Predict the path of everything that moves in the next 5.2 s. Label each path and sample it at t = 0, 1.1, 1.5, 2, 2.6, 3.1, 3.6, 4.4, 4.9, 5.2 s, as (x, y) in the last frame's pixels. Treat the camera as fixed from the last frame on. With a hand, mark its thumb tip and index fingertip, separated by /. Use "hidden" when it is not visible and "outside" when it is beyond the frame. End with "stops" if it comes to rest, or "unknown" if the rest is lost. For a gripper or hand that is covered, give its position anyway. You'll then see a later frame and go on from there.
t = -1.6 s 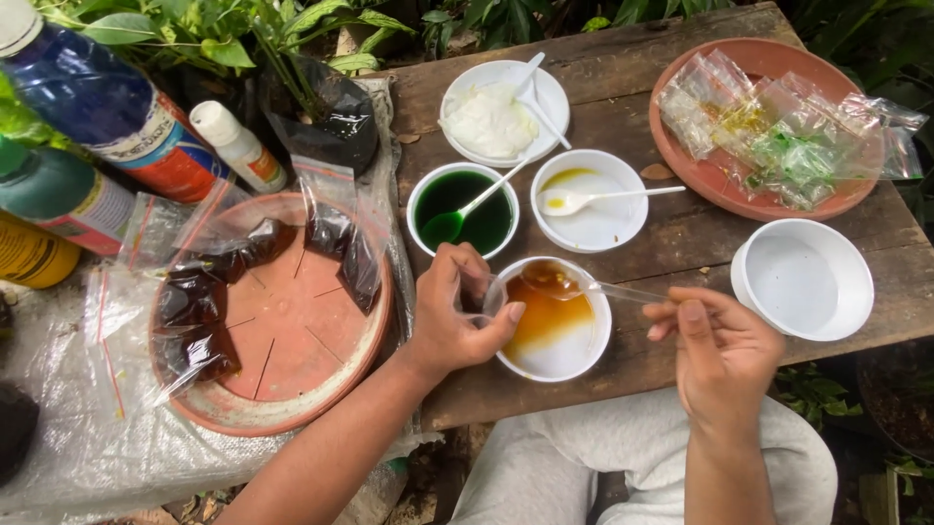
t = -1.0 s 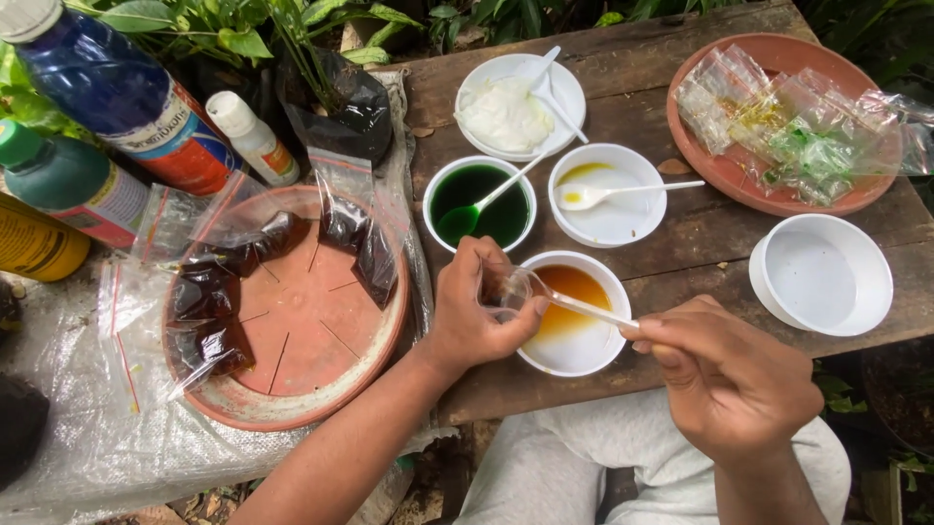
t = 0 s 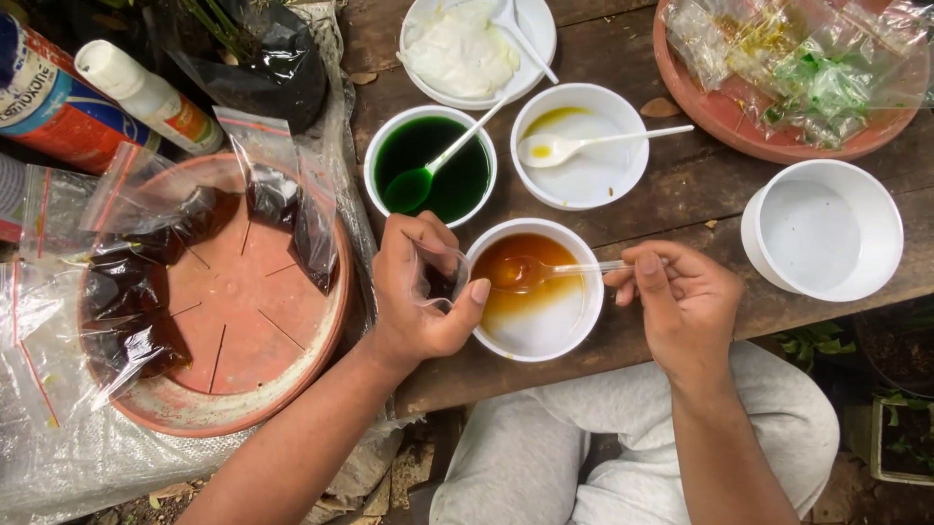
clear plastic spoon: (560, 270) (588, 264) (515, 288) (589, 257) (578, 261) (580, 255) (514, 277) (573, 266) (573, 303) (573, 307)
small clear zip bag: (442, 277) (453, 289) (457, 283) (436, 281) (437, 281) (443, 284) (452, 274) (384, 286) hidden hidden
left hand: (482, 280)/(441, 251) (499, 291)/(447, 263) (504, 292)/(449, 261) (483, 285)/(434, 253) (481, 288)/(439, 251) (491, 291)/(438, 260) (501, 293)/(449, 254) (426, 293)/(382, 256) unknown
right hand: (645, 249)/(627, 253) (710, 296)/(690, 279) (630, 348)/(615, 324) (698, 251)/(670, 247) (644, 251)/(629, 246) (676, 267)/(658, 254) (634, 338)/(631, 306) (643, 250)/(624, 245) (645, 282)/(625, 274) (647, 286)/(627, 277)

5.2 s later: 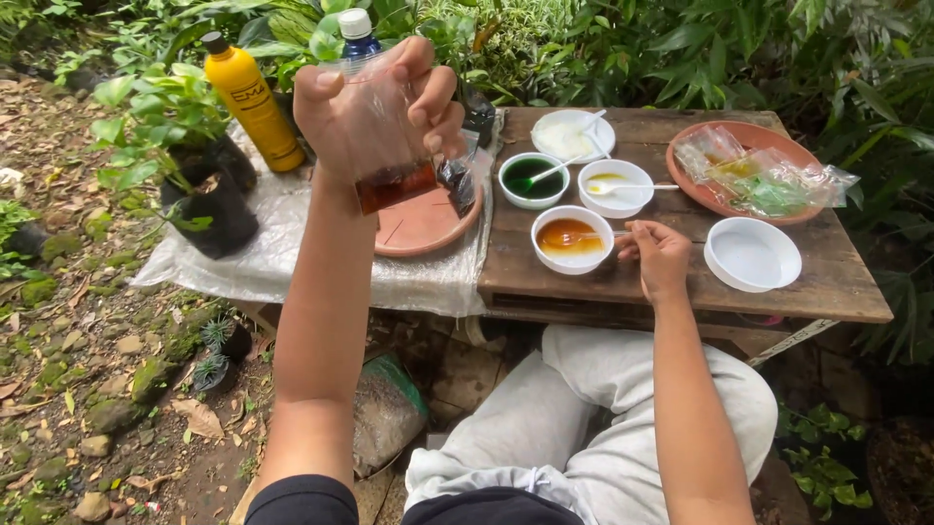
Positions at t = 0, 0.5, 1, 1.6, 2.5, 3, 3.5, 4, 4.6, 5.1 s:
clear plastic spoon: (594, 235) (595, 235) (593, 236) (595, 236) (600, 225) (600, 215) (582, 187) (558, 181) (609, 198) (600, 238)
small clear zip bag: (384, 137) (377, 138) (425, 148) (478, 165) (527, 206) stops
left hand: (338, 85)/(394, 90) (321, 77)/(388, 85) (416, 103)/(429, 91) (508, 160)/(491, 155) (548, 211)/(529, 195) stops
right hand: (633, 223)/(625, 224) (632, 224)/(626, 225) (631, 226)/(626, 227) (632, 231)/(626, 227) (637, 224)/(634, 219) (641, 218)/(638, 212) (631, 187)/(626, 186) (601, 179)/(595, 175) (659, 201)/(652, 195) (634, 231)/(631, 229)

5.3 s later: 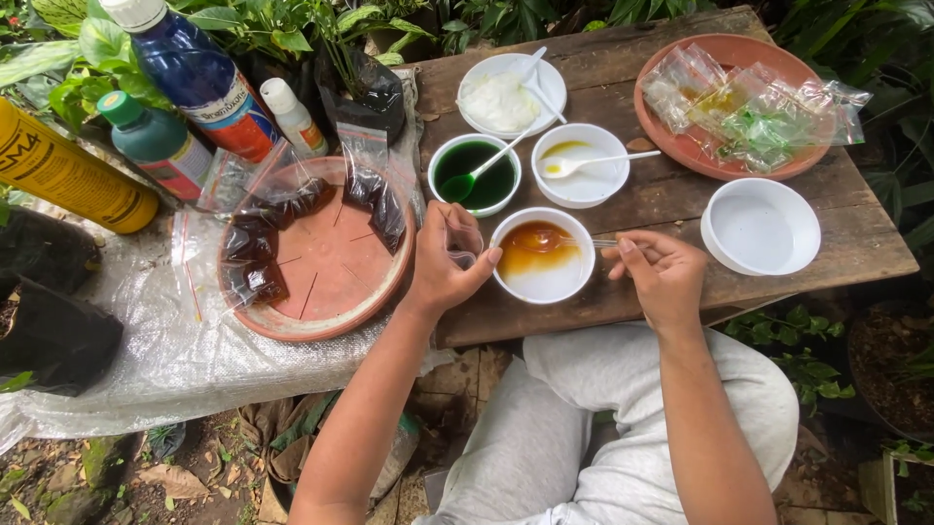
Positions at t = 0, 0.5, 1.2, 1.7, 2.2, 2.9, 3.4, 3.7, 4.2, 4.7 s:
clear plastic spoon: (576, 242) (574, 236) (527, 238) (504, 256) (584, 256) (580, 265) stops
right hand: (621, 238)/(618, 231) (627, 238)/(623, 230) (601, 242)/(596, 231) (566, 273)/(553, 272) (626, 257)/(621, 247) outside (856, 217)/(875, 184) (931, 281)/outside outside unknown

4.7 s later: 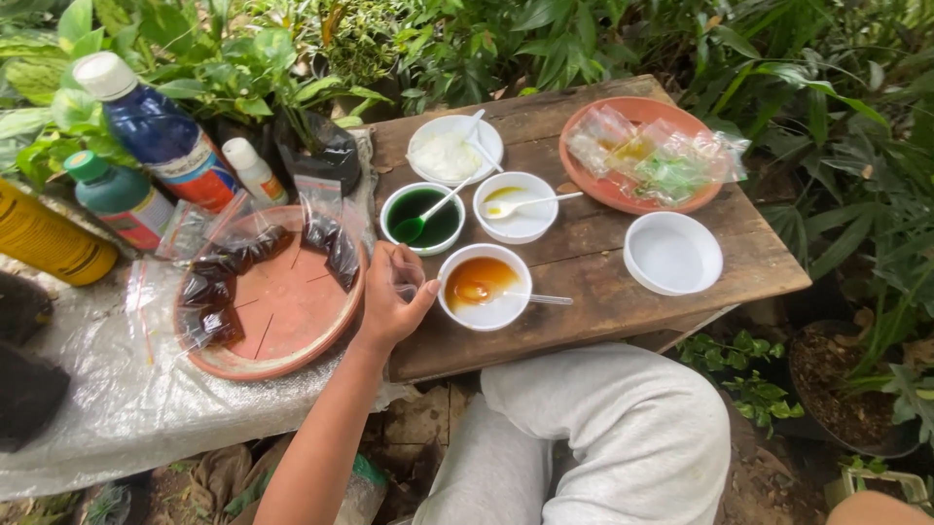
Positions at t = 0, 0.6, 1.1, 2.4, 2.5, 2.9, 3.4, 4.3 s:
clear plastic spoon: (515, 295) (515, 295) (511, 282) (511, 264) (512, 263) (484, 252) (448, 254) (466, 249)
small clear zip bag: (409, 280) (425, 268) (419, 268) (426, 271) (427, 272) (427, 266) (421, 264) (413, 264)
left hand: (438, 280)/(405, 266) (455, 280)/(423, 254) (448, 273)/(415, 254) (455, 280)/(425, 258) (456, 280)/(427, 259) (453, 274)/(424, 256) (448, 275)/(423, 252) (444, 271)/(414, 254)

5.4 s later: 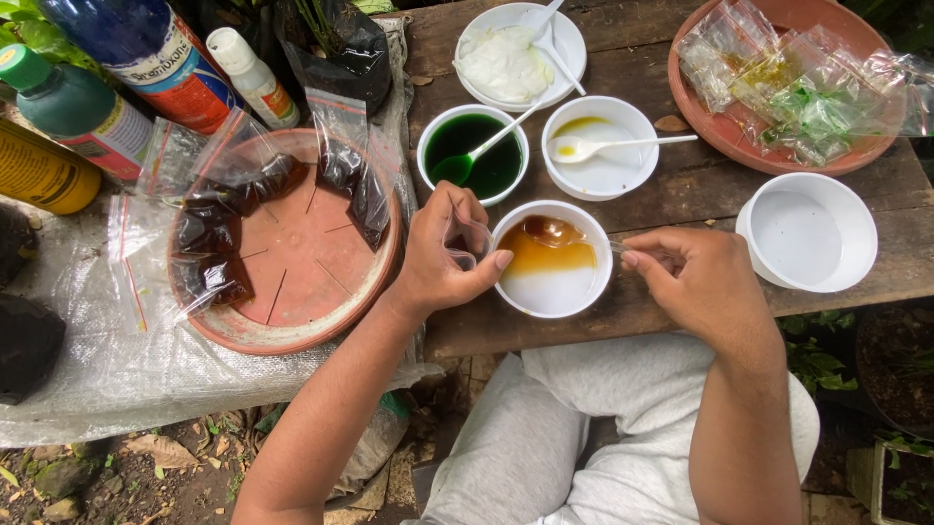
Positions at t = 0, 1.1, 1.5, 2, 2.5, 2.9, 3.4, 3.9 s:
clear plastic spoon: (587, 241) (511, 245) (524, 241) (582, 274) (585, 245) (593, 237) (560, 230) (515, 243)
right hand: (627, 256)/(621, 248) (554, 274)/(548, 260) (564, 276)/(564, 263) (625, 291)/(615, 274) (627, 263)/(621, 259) (636, 256)/(633, 244) (599, 269)/(612, 250) (556, 277)/(555, 261)

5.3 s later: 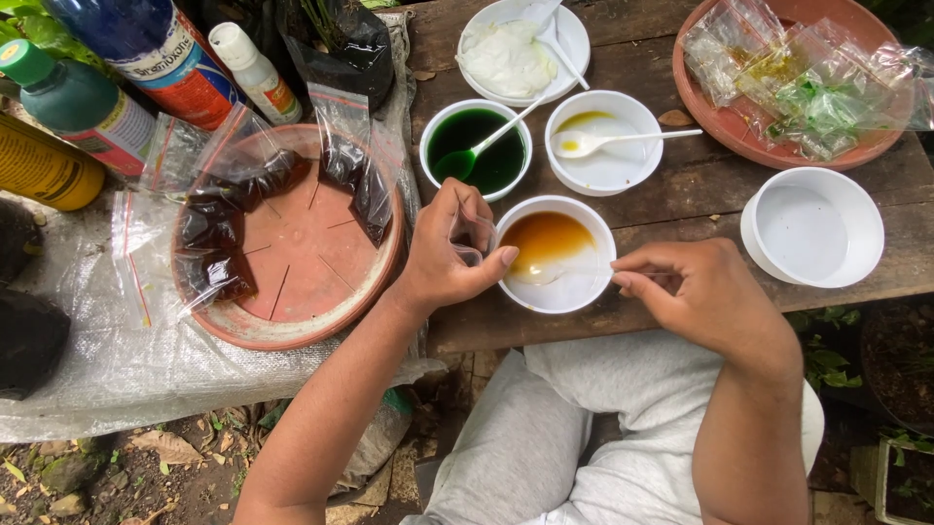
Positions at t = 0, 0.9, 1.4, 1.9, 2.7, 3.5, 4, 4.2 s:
clear plastic spoon: (578, 268) (591, 228) (531, 227) (512, 242) (603, 235) (594, 232) (589, 215) (555, 231)
right hand: (618, 281)/(609, 269) (637, 249)/(635, 233) (576, 262)/(575, 247) (566, 272)/(562, 257) (652, 258)/(652, 238) (635, 245)/(628, 242) (636, 245)/(644, 226) (601, 260)/(604, 249)

